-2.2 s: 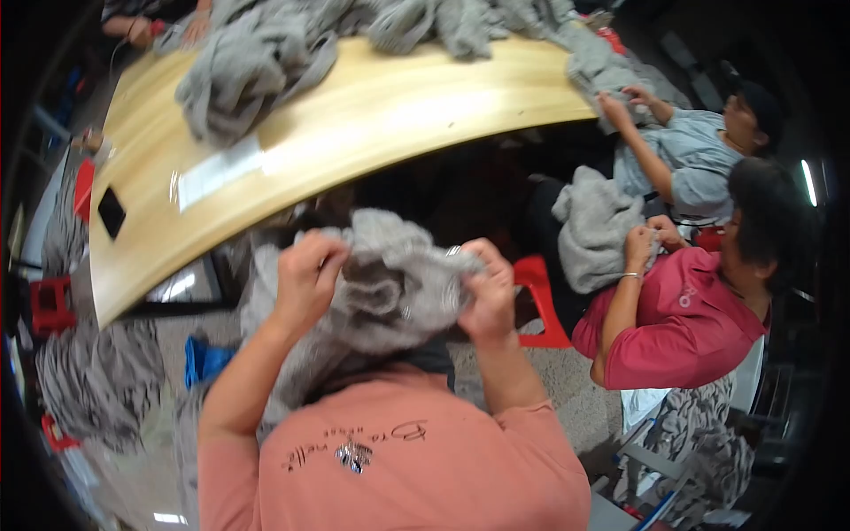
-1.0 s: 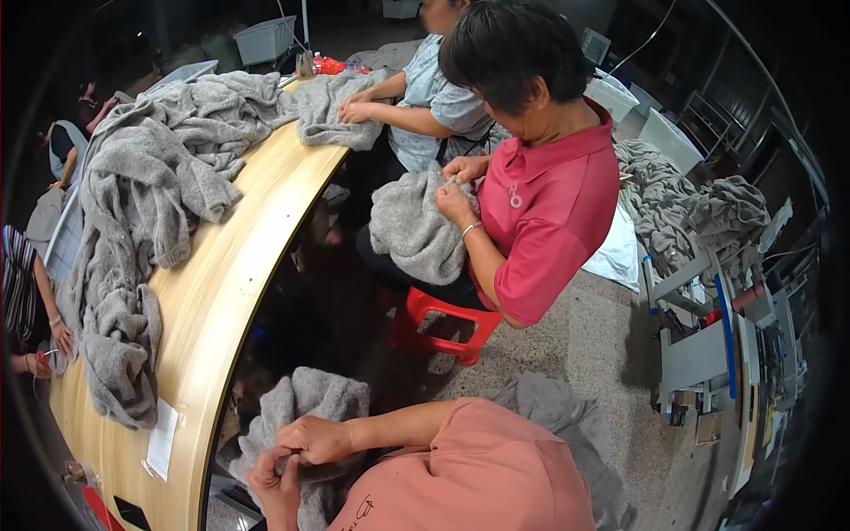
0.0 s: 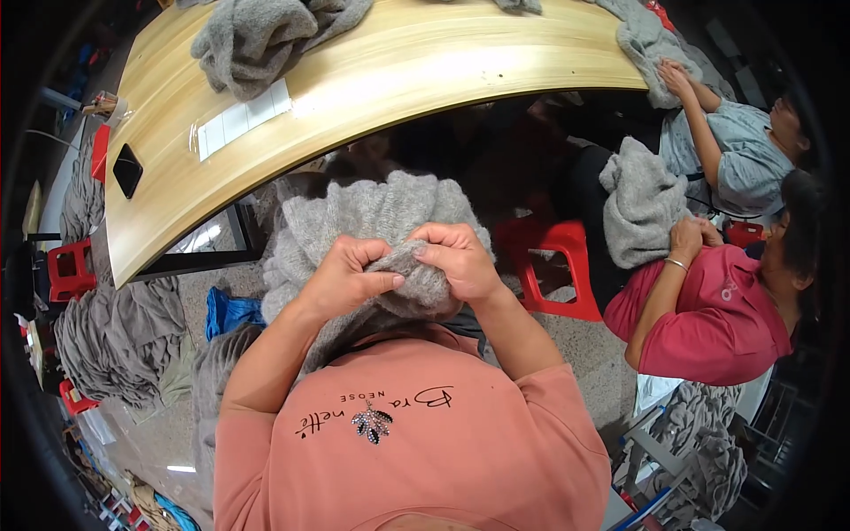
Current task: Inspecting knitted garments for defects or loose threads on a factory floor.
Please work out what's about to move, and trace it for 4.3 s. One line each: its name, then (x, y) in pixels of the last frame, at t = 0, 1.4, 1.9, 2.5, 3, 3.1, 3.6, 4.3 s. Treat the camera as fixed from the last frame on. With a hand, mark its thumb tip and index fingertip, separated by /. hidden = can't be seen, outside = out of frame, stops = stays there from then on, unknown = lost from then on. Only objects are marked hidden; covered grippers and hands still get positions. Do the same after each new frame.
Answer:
gray knitted cardigan: (375, 239) (372, 242) (387, 250) (369, 236) (365, 232) (362, 234) (364, 238) (362, 241)
left hand: (402, 277)/(396, 275) (403, 278)/(403, 277) (333, 224)/(337, 220) (405, 254)/(407, 260) (398, 259)/(401, 256) (393, 260)/(396, 254) (383, 272)/(388, 263) (375, 276)/(380, 266)
right hand: (416, 252)/(406, 253) (415, 265)/(407, 262) (461, 279)/(456, 256) (435, 280)/(421, 271) (418, 266)/(410, 260) (417, 263)/(407, 254) (419, 271)/(400, 254) (417, 284)/(400, 267)

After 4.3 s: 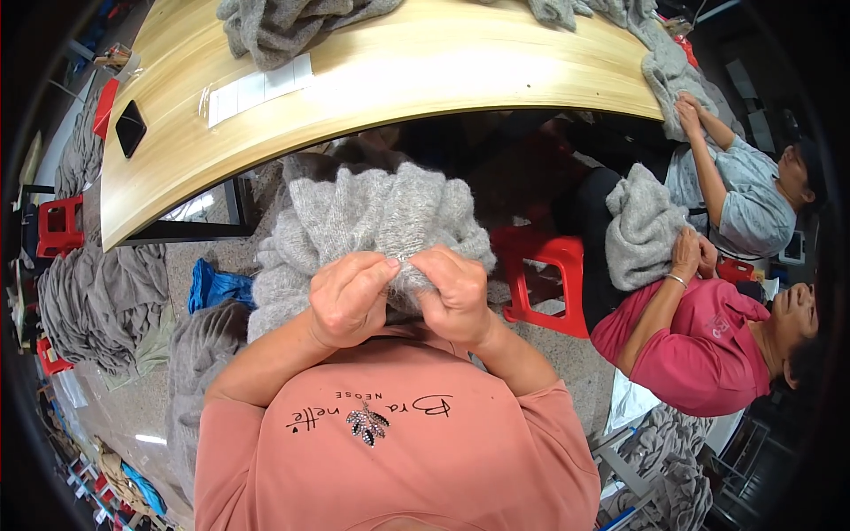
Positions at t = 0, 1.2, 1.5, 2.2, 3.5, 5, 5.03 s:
left hand: (384, 271)/(392, 262) (409, 246)/(406, 247) (420, 260)/(418, 259) (416, 254)/(419, 251) (427, 256)/(430, 259) (396, 248)/(403, 242) (395, 248)/(402, 242)
right hand: (425, 284)/(411, 264) (424, 250)/(423, 242) (426, 247)/(425, 248) (441, 241)/(441, 237) (443, 281)/(438, 273) (426, 263)/(424, 257) (426, 262)/(424, 256)

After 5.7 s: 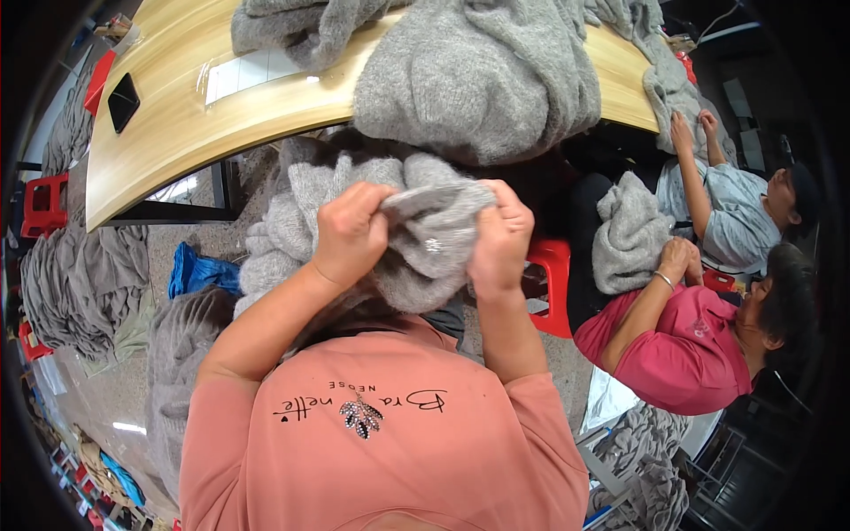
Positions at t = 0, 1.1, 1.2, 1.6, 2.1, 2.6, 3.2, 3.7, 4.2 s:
gray knitted cardigan: (379, 232) (372, 226) (371, 227) (370, 229) (382, 236) (376, 238) (373, 223) (374, 224) (405, 252)
left hand: (379, 202)/(392, 191) (415, 239)/(414, 234) (420, 240)/(417, 235) (420, 244)/(414, 245) (417, 211)/(414, 215) (407, 212)/(401, 214) (433, 250)/(428, 254) (423, 246)/(428, 245) (379, 179)/(384, 178)
right hand: (469, 201)/(462, 192) (429, 242)/(428, 240) (429, 237)/(429, 239) (427, 241)/(430, 239) (474, 264)/(483, 269) (476, 264)/(472, 255) (450, 265)/(454, 260) (442, 250)/(441, 241) (542, 260)/(544, 249)

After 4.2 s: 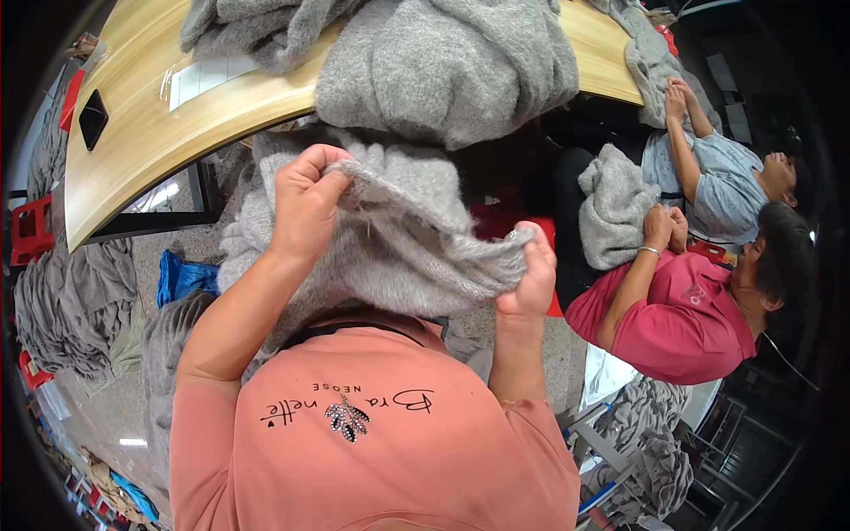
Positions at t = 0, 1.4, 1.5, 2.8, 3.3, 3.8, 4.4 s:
gray knitted cardigan: (379, 239) (344, 217) (344, 217) (342, 207) (346, 204) (355, 201) (354, 200)
left hand: (347, 166)/(352, 164) (406, 251)/(400, 257) (404, 249)/(399, 256) (383, 253)/(387, 241) (377, 243)/(385, 241) (373, 248)/(389, 241) (367, 250)/(381, 242)
right hand: (524, 240)/(526, 228) (415, 269)/(415, 267) (414, 268)/(414, 266) (412, 250)/(404, 238) (410, 252)/(406, 241) (412, 241)/(406, 229) (401, 232)/(397, 219)

